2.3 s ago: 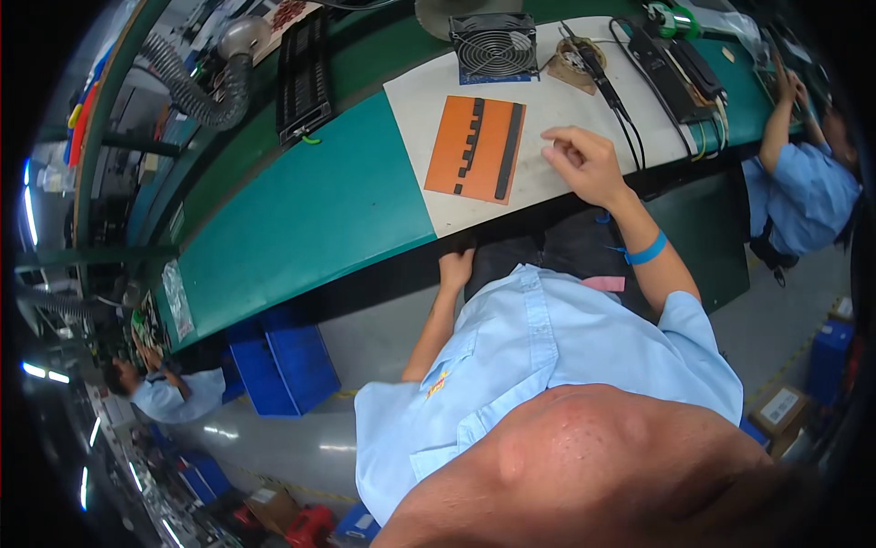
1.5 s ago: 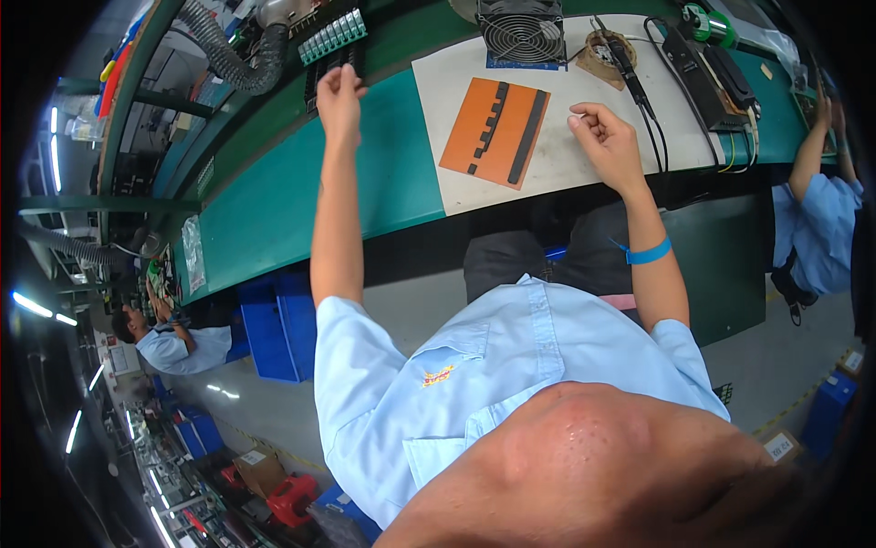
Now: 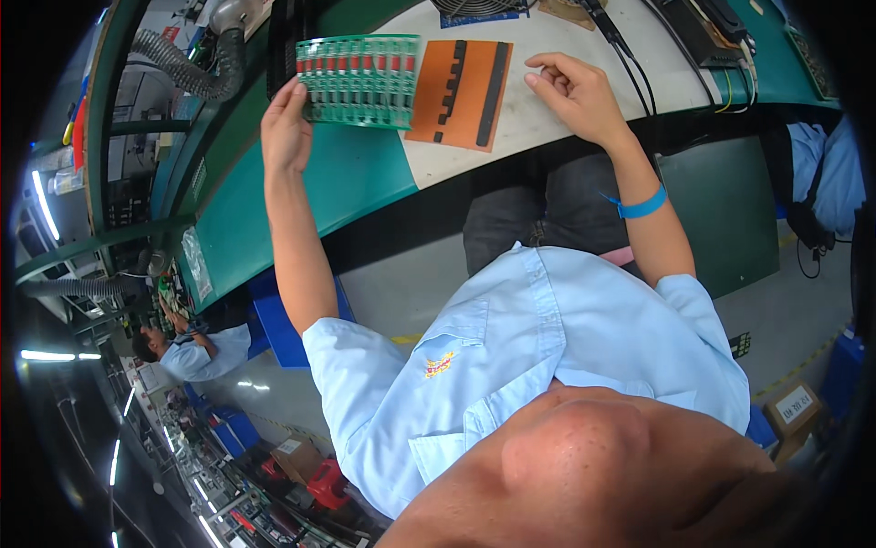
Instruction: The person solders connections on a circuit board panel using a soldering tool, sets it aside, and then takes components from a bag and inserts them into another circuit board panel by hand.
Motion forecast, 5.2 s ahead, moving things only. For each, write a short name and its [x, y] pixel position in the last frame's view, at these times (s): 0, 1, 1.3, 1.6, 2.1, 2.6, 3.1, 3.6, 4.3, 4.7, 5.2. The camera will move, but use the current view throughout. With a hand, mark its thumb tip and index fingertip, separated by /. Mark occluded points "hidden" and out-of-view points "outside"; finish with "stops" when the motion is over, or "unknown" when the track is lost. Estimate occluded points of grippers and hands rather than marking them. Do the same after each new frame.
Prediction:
large green circuit board panel with red components: [357, 82] [438, 98] [444, 87] [464, 101] [466, 209] [413, 235] [396, 213] [379, 189] [425, 156] [445, 143] [449, 124]
orange backing plate with black strips and metal underside: [460, 93] [460, 93] [460, 93] [460, 93] [460, 93] [471, 94] [487, 107] [497, 86] [466, 113] [478, 109] [474, 98]
left hand: [297, 89]/[302, 77] [370, 102]/[377, 91] [379, 110]/[384, 96] [396, 163]/[414, 138] [394, 208]/[477, 161] [361, 248]/[431, 181] unknown
right hand: [531, 81]/[528, 68] [533, 98]/[526, 84] [521, 113]/[514, 105] [541, 93]/[532, 86] [502, 139]/[487, 139] [430, 92]/[437, 49] [451, 164]/[425, 108] [560, 115]/[530, 87] [485, 118]/[483, 73] [489, 121]/[487, 82] [501, 111]/[491, 75]

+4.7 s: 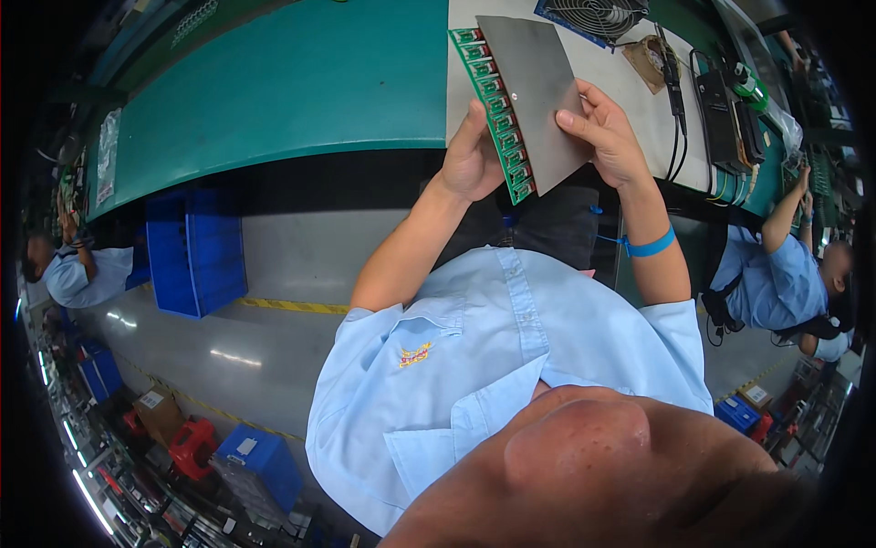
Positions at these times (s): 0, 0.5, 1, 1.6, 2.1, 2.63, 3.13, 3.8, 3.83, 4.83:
large green circuit board panel with red components: [498, 115] [514, 100] [522, 84] [590, 87] [557, 110] [553, 112] [552, 83] stops
orange backing plate with black strips and metal underside: [538, 101] [557, 92] [581, 80] [598, 113] [549, 150] [550, 144] [551, 116] stops
left hand: [467, 101]/[515, 73] [489, 95]/[535, 64] [529, 108]/[513, 64] [530, 81]/[551, 60] [499, 67]/[509, 79] [517, 79]/[518, 75] outside [228, 12]/[195, 38] outside/[226, 24] [185, 104]/[177, 103]
right hand: [556, 118]/[556, 84] [568, 116]/[563, 80] [585, 106]/[599, 67] [630, 119]/[640, 106] [581, 149]/[583, 130] [554, 174]/[568, 140] [581, 137]/[604, 104] [623, 149]/[626, 125] [627, 152]/[631, 129] [624, 134]/[626, 114]

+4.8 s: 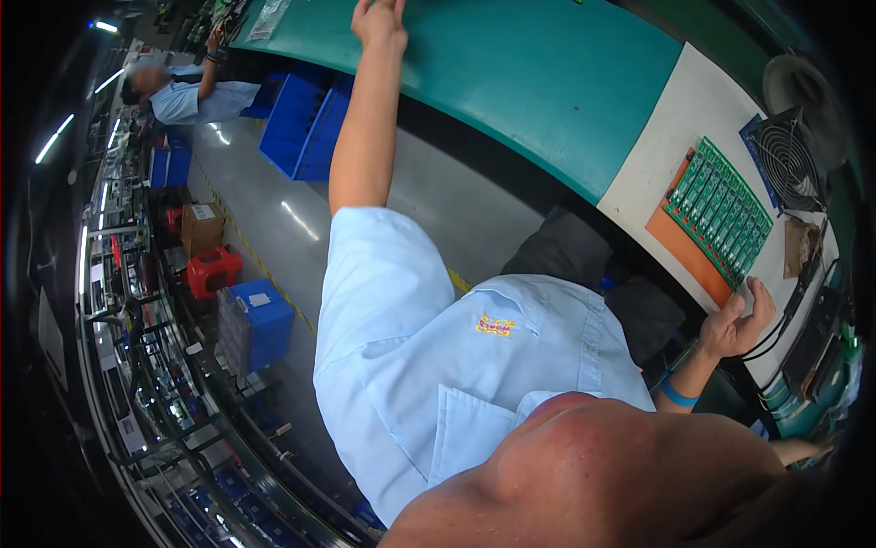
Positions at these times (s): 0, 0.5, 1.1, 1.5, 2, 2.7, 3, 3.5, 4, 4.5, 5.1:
black soldering gun: [808, 275] [808, 275] [808, 275] [808, 275] [808, 275] [808, 275] [808, 275] [808, 275] [808, 275] [797, 349] [779, 330]
left hand: [379, 2]/outside [379, 62]/[371, 57] [465, 92]/[427, 59] [649, 234]/[668, 162] [644, 230]/[661, 164] [642, 243]/[656, 182] [641, 244]/[656, 184] [634, 236]/[641, 174] [695, 224]/[724, 169] [732, 218]/[751, 184] [734, 207]/[756, 187]
right hand: [740, 294]/[754, 279] [740, 285]/[751, 270] [727, 284]/[740, 271] [727, 291]/[748, 283] [704, 305]/[728, 295] [698, 311]/[725, 297] [697, 310]/[724, 297] [696, 293]/[723, 277] [777, 282]/[778, 255] [789, 331]/[805, 321] [765, 310]/[784, 302]

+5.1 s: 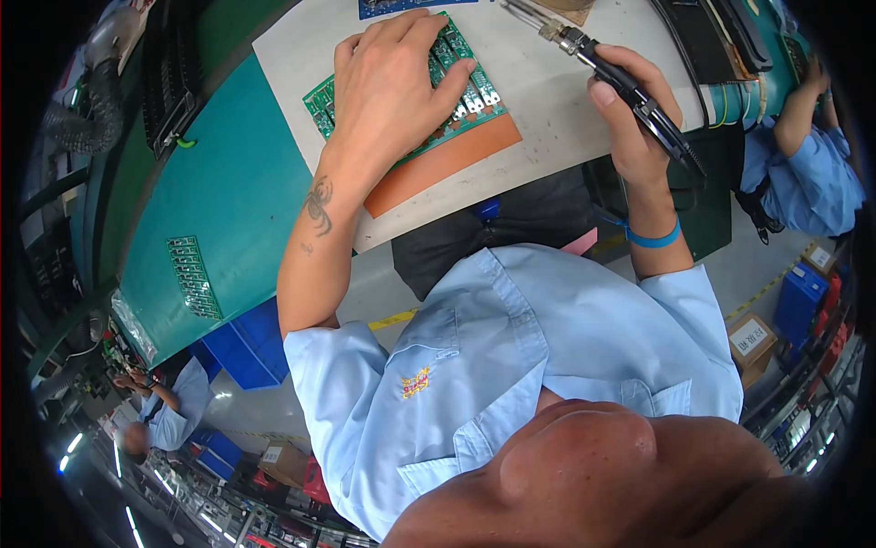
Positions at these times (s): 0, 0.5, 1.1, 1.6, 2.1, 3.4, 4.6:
black soldering gun: [627, 90] [593, 100] [592, 97] [623, 76] [607, 101] [580, 107] [559, 129]
left hand: [451, 59]/[442, 13] [468, 69]/[443, 26] [464, 72]/[435, 26] [467, 65]/[443, 26] [454, 62]/[433, 26] [449, 77]/[431, 35] [451, 56]/[464, 81]
right hand: [595, 87]/[602, 50] [569, 127]/[558, 84] [569, 125]/[559, 82] [592, 95]/[603, 47] [577, 128]/[579, 81] [558, 132]/[546, 89] [547, 160]/[542, 119]

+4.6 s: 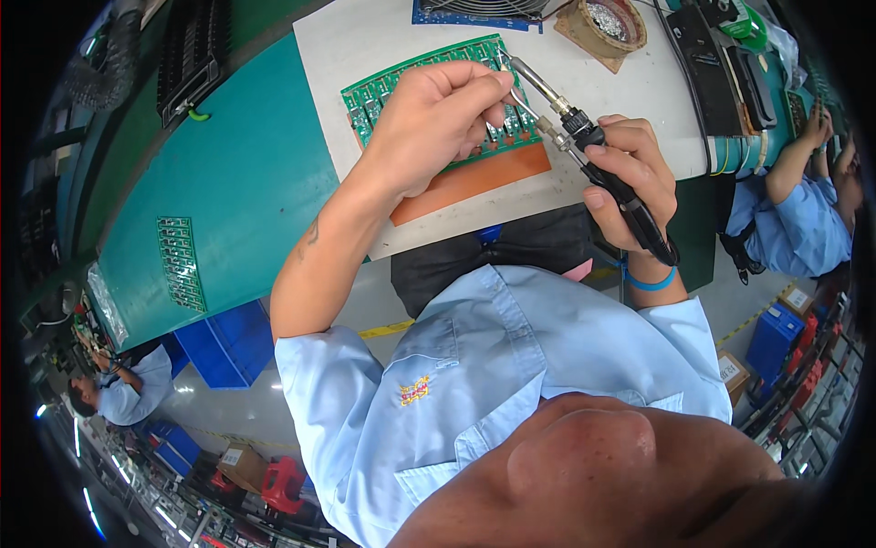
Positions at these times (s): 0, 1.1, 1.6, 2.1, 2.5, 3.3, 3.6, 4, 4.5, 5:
black soldering gun: [605, 167] [663, 126] [664, 123] [661, 104] [664, 150] [603, 163] [602, 156] [598, 152] [598, 151] [608, 161]
left hand: [506, 79]/[511, 105] [462, 52]/[478, 64] [456, 52]/[472, 59] [446, 57]/[435, 27] [448, 92]/[444, 47] [471, 100]/[468, 59] [470, 101]/[464, 63] stops
right hand: [573, 192]/[576, 153] [636, 112]/[655, 83] [634, 112]/[653, 85] [636, 103]/[665, 72] [637, 156]/[648, 111] [578, 180]/[570, 133] [577, 176]/[568, 129] [573, 170]/[564, 125] [574, 170]/[565, 123] [579, 179]/[573, 131]

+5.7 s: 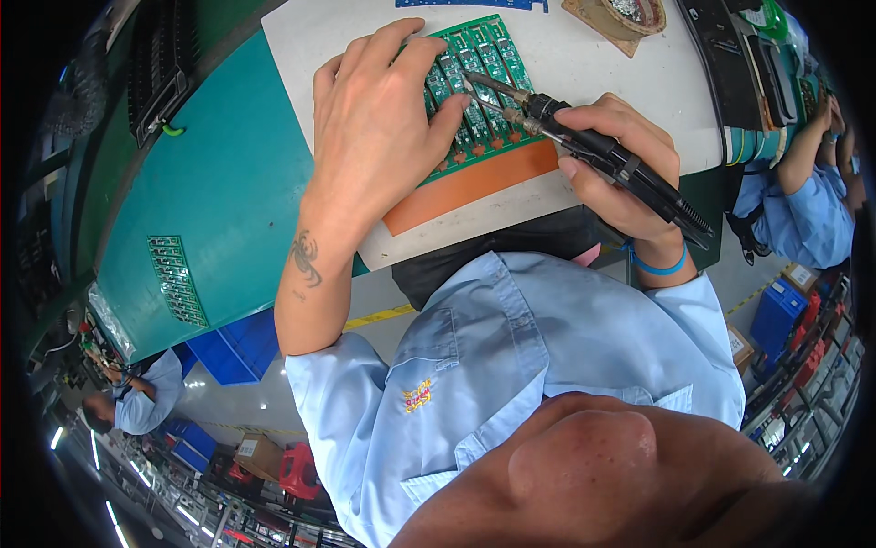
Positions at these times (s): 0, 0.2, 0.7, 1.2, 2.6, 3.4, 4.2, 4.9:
black soldering gun: [595, 149] [612, 148] [600, 150] [657, 156] [586, 147] [595, 159] [583, 150] [563, 153]
left hand: [445, 99]/[436, 52] [446, 98]/[437, 51] [445, 94]/[433, 49] [449, 94]/[437, 49] [432, 104]/[421, 55] [427, 104]/[415, 54] [418, 105]/[406, 62] unknown
right hand: [569, 166]/[556, 119] [579, 168]/[570, 118] [569, 170]/[558, 116] [616, 170]/[624, 117] [557, 166]/[542, 116] [561, 183]/[551, 126] [553, 177]/[540, 121] [539, 181]/[522, 131]

